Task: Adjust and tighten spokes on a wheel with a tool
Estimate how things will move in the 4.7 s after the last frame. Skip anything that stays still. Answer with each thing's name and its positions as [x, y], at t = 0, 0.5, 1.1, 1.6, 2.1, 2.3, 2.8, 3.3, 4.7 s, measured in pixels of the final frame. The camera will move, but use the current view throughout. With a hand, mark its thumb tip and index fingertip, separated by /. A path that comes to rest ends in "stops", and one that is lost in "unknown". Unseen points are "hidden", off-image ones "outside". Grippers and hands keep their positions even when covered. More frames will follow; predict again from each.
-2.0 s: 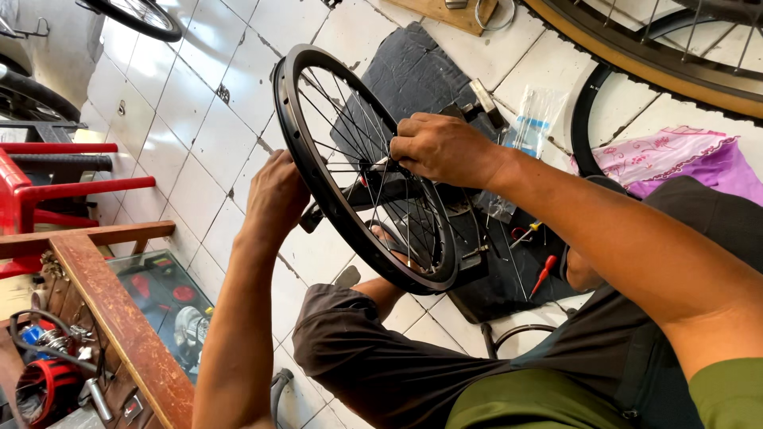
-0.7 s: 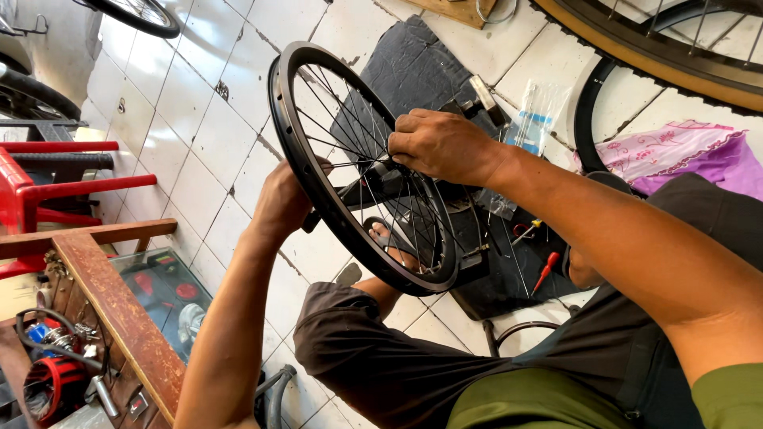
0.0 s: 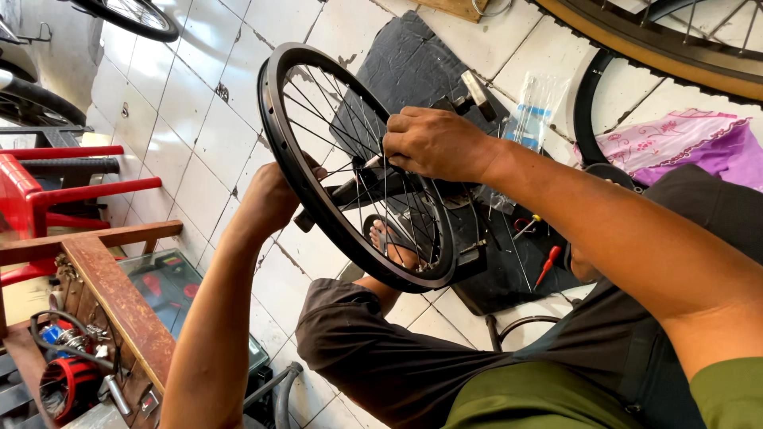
small black spoked bicycle wheel with red hub: [358, 167] [361, 168] [360, 171] [349, 175] [354, 172] [356, 171] [340, 177] [347, 181] [354, 180]
left hand: [320, 170]/[320, 175] [302, 179]/[308, 185] [291, 166]/[302, 168] [356, 204]/[351, 196] [349, 183]/[337, 181] [339, 171]/[338, 172] [314, 161]/[322, 151] [334, 142]/[342, 153] [332, 152]/[338, 141]
right hand: [390, 155]/[399, 153] [387, 155]/[397, 155] [362, 153]/[366, 152] [330, 166]/[345, 176] [333, 156]/[340, 162] [362, 154]/[366, 155] [331, 157]/[326, 159] [304, 156]/[316, 156] [350, 176]/[351, 161]

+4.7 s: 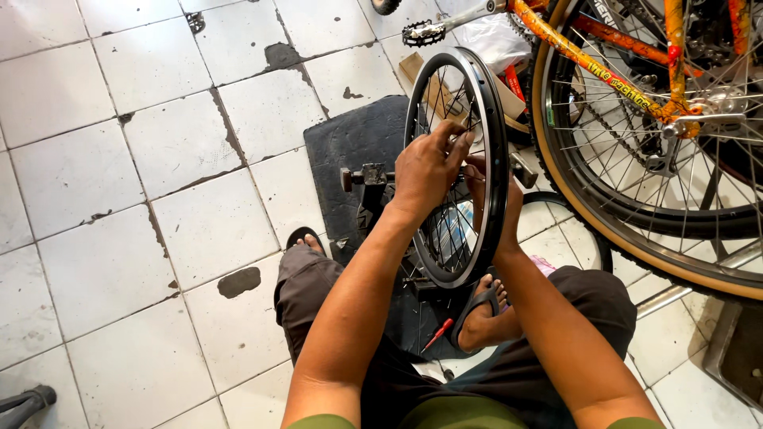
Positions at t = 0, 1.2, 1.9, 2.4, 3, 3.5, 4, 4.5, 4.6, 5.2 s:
left hand: [469, 138]/[464, 135] [474, 123]/[475, 136] [466, 135]/[474, 136] [459, 134]/[468, 124] [458, 131]/[466, 126] [456, 130]/[464, 121] [395, 134]/[386, 152] [418, 151]/[403, 165] [415, 158]/[399, 174] [409, 157]/[408, 171]
right hand: [459, 164]/[466, 154] [466, 163]/[461, 166] [469, 157]/[468, 159] [467, 147]/[460, 159] [465, 152]/[457, 172] [458, 155]/[458, 163] [469, 172]/[466, 162] [465, 179]/[468, 169] [465, 181]/[470, 172] [468, 179]/[473, 178]

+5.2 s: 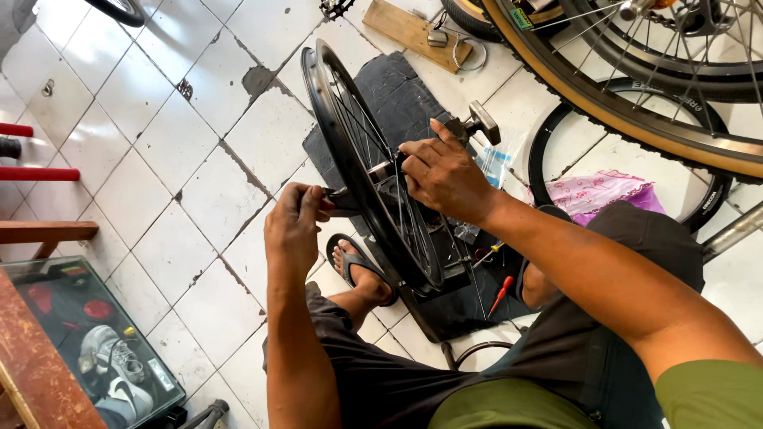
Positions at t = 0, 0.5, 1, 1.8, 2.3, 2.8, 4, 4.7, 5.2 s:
small black spoked bicycle wheel with red hub: [373, 168] [373, 170] [387, 171] [393, 172] [398, 172] [401, 175] [381, 158] stops
left hand: [316, 191]/[326, 202] [333, 192]/[341, 201] [369, 233]/[363, 214] [385, 243]/[380, 220] [381, 257]/[362, 230] [293, 279]/[277, 269] [316, 203]/[319, 204] [327, 193]/[331, 195] [323, 196]/[332, 192]
right hand: [404, 173]/[408, 170] [401, 166]/[406, 160] [408, 161]/[421, 153] [477, 142]/[483, 135] [513, 138]/[526, 142] [402, 309]/[412, 292] [410, 279]/[386, 268] stops

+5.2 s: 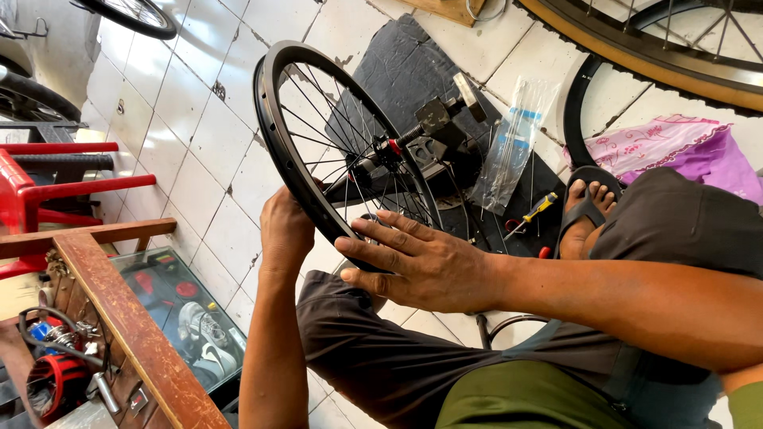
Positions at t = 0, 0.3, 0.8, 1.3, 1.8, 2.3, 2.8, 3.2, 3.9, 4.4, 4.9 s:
left hand: [311, 196]/[321, 191] [310, 198]/[320, 192] [308, 204]/[322, 187] [327, 190]/[328, 174] [326, 177]/[327, 179] [329, 179]/[327, 172] [281, 171]/[285, 172] [308, 229]/[306, 227] [336, 201]/[336, 203] stops

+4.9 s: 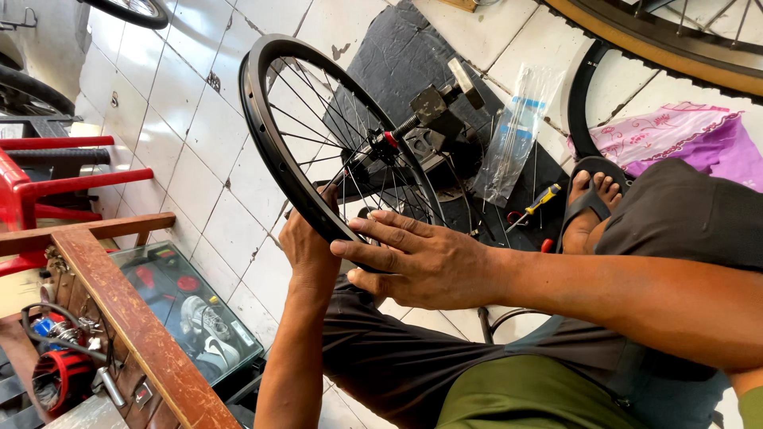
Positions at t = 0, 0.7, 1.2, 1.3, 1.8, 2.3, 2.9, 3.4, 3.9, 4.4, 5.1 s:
small black spoked bicycle wheel with red hub: [345, 154] [345, 154] [347, 155] [346, 155] [349, 159] [349, 158] [359, 166] [358, 170] [356, 168] stops
left hand: [333, 193]/[334, 194] [334, 194]/[334, 190] [340, 190]/[339, 182] [347, 191]/[341, 181] [344, 193]/[343, 182] [401, 276]/[392, 256] [338, 247]/[344, 226] [325, 241]/[335, 215] [357, 262]/[365, 231] stops

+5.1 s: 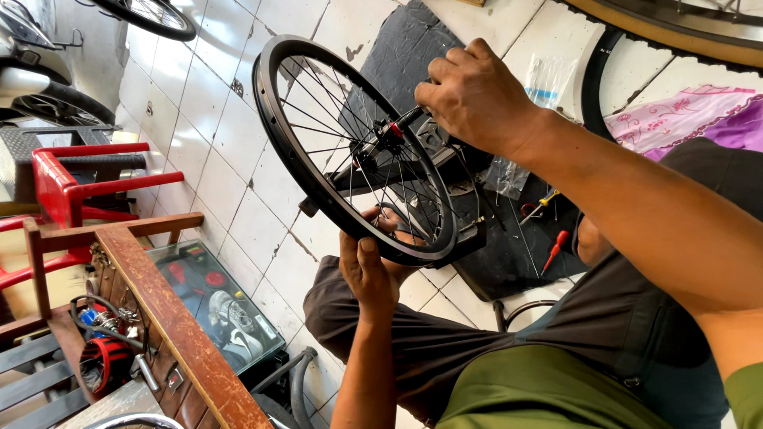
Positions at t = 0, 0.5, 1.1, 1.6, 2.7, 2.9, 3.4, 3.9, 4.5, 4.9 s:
left hand: [365, 240]/[372, 214] [358, 240]/[368, 212] [342, 236]/[354, 207] [343, 246]/[364, 216] [404, 218]/[407, 218] [406, 218]/[410, 220] [404, 216]/[409, 218] [403, 218]/[407, 222] [404, 218]/[408, 223] [397, 215]/[402, 222]
right hand: [431, 104]/[430, 99] [443, 99]/[445, 96] [444, 154]/[447, 156] [441, 194]/[449, 198] [426, 181]/[432, 188] [432, 183]/[428, 172] [426, 192]/[424, 193] [416, 202]/[418, 197] [414, 212]/[425, 219] [414, 210]/[429, 218]

